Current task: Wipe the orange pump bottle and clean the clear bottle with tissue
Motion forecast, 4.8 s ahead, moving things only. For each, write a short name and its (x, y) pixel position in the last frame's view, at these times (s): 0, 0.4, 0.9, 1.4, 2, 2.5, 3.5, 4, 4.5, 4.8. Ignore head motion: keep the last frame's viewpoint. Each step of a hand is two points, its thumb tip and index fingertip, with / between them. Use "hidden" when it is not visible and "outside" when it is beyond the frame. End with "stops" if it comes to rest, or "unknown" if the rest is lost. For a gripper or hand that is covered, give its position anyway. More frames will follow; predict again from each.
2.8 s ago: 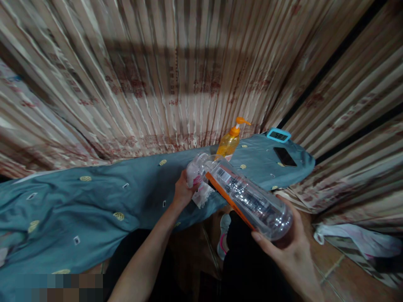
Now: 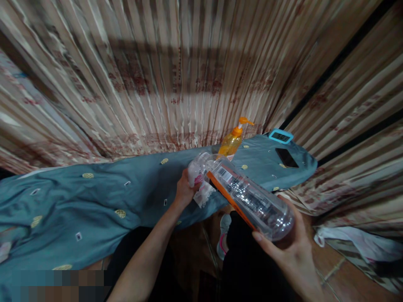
right hand: (252, 227)/(277, 198) (253, 227)/(278, 199) (253, 226)/(278, 198) (253, 226)/(278, 198) (255, 227)/(279, 198) (255, 227)/(278, 198) (255, 227)/(279, 199) (256, 224)/(279, 199) (256, 224)/(283, 197) (255, 224)/(287, 196)

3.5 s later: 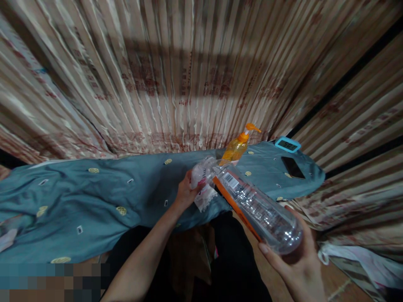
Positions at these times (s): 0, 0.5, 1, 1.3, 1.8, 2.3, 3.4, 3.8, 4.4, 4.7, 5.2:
right hand: (258, 237)/(285, 210) (260, 234)/(286, 210) (260, 235)/(289, 208) (259, 235)/(294, 208) (260, 235)/(289, 210) (260, 238)/(289, 210) (261, 237)/(291, 208) (261, 236)/(291, 207) (260, 237)/(288, 210) (259, 238)/(287, 211) (262, 236)/(288, 214)

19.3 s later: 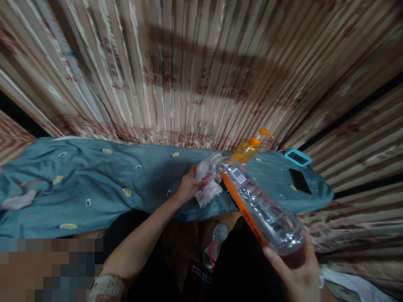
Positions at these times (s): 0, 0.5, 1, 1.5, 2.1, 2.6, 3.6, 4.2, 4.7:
large clear bottle with orange label: (262, 208) (262, 208) (262, 208) (262, 209) (262, 209) (263, 208) (269, 207) stops
right hand: (263, 237)/(287, 218) (261, 240)/(285, 219) (260, 240)/(286, 219) (263, 237)/(287, 218) (262, 237)/(286, 218) (263, 237)/(287, 218) (270, 234)/(291, 215) (272, 237)/(290, 216) (274, 238)/(290, 217)

